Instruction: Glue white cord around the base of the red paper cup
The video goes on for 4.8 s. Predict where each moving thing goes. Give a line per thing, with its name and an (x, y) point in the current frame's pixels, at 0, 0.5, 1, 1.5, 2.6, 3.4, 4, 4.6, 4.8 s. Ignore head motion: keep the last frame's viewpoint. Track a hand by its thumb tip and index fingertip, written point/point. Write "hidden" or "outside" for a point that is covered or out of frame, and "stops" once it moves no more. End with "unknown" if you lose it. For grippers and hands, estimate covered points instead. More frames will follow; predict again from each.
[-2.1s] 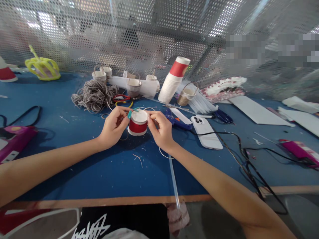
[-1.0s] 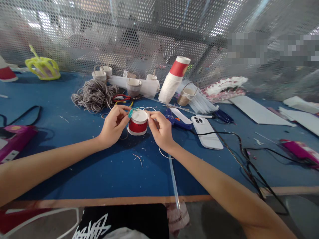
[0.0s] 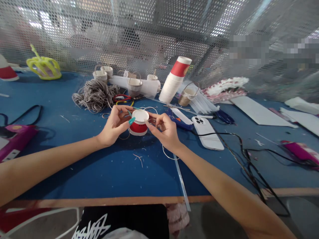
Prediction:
left hand: (132, 120)/(125, 114) (136, 125)/(126, 115) (136, 125)/(126, 115) (137, 126)/(126, 115) (133, 126)/(127, 115) (131, 122)/(130, 118) (130, 121)/(130, 117) (130, 120)/(128, 115) (132, 123)/(127, 115)
right hand: (148, 125)/(157, 126) (146, 126)/(157, 127) (148, 128)/(159, 127) (149, 128)/(160, 128) (149, 127)/(161, 127) (144, 128)/(157, 126) stops

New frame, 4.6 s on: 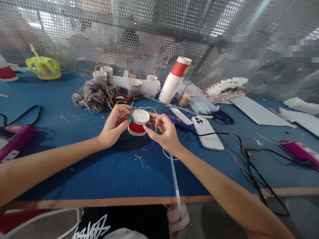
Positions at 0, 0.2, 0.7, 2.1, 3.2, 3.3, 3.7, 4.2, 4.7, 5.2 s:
red paper cup: (140, 123) (139, 123) (140, 123) (140, 124) (140, 123) (141, 123) (141, 121) (145, 129) (147, 124) (148, 128)
left hand: (130, 120)/(128, 115) (132, 123)/(127, 115) (133, 126)/(128, 115) (136, 128)/(129, 115) (135, 128)/(128, 113) (135, 128)/(129, 112) (137, 128)/(130, 109) (140, 141)/(141, 110) (139, 135)/(144, 102) (142, 141)/(145, 104)
right hand: (143, 130)/(157, 126) (144, 130)/(158, 126) (143, 131)/(158, 126) (144, 129)/(158, 126) (148, 129)/(158, 123) (145, 133)/(157, 118) (141, 134)/(151, 114) (136, 144)/(147, 114) (144, 138)/(150, 103) (146, 145)/(150, 105)

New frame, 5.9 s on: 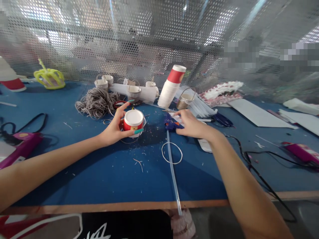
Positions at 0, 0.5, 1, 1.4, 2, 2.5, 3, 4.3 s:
red paper cup: (134, 123) (129, 124) (129, 124) (129, 125) (130, 118) (129, 143) (129, 143) (134, 128)
blue hot glue gun: (172, 123) (171, 124) (187, 110) (174, 116) (173, 123) (173, 121) (174, 121) (177, 116)
left hand: (136, 132)/(129, 102) (135, 131)/(133, 114) (133, 130)/(134, 120) (132, 129)/(135, 122) (134, 129)/(130, 106) (133, 118)/(134, 115) (124, 164)/(139, 125) (136, 138)/(138, 130)
right hand: (173, 131)/(172, 115) (175, 131)/(175, 121) (187, 119)/(181, 115) (177, 117)/(170, 128) (162, 123)/(163, 137) (162, 122)/(162, 130) (163, 120)/(162, 129) (169, 119)/(170, 126)

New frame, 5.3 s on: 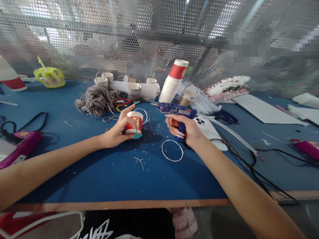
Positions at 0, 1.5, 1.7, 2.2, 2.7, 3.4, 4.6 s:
blue hot glue gun: (178, 113) (177, 117) (176, 118) (167, 126) stops
left hand: (136, 134)/(134, 127) (136, 134)/(134, 111) (135, 133)/(134, 112) (134, 132)/(138, 113) stops
right hand: (170, 116)/(172, 123) (162, 119)/(167, 123) (163, 119)/(166, 128) (157, 133)/(159, 138) (157, 134)/(161, 139) (159, 135)/(162, 139) (161, 136)/(165, 137)

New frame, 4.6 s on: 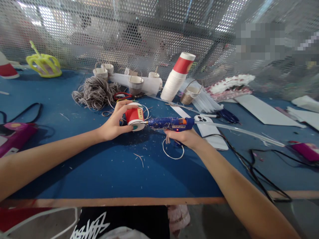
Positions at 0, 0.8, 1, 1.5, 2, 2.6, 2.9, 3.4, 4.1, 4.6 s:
blue hot glue gun: (170, 123) (171, 123) (172, 123) (172, 123) (172, 123) (172, 122) (171, 124) (179, 123) (173, 126) (173, 125)
left hand: (135, 127)/(139, 108) (134, 126)/(137, 108) (134, 126)/(137, 108) (134, 125)/(135, 107) (133, 125)/(134, 106) (131, 124)/(132, 105) (129, 121)/(131, 104) (126, 118)/(137, 106) (129, 119)/(139, 107) (129, 118)/(138, 106)
right hand: (164, 133)/(167, 134) (165, 133)/(169, 135) (166, 133)/(170, 136) (167, 132)/(172, 135) (168, 133)/(172, 136) (169, 133)/(173, 137) (168, 134)/(173, 138) (165, 128)/(167, 132) stops

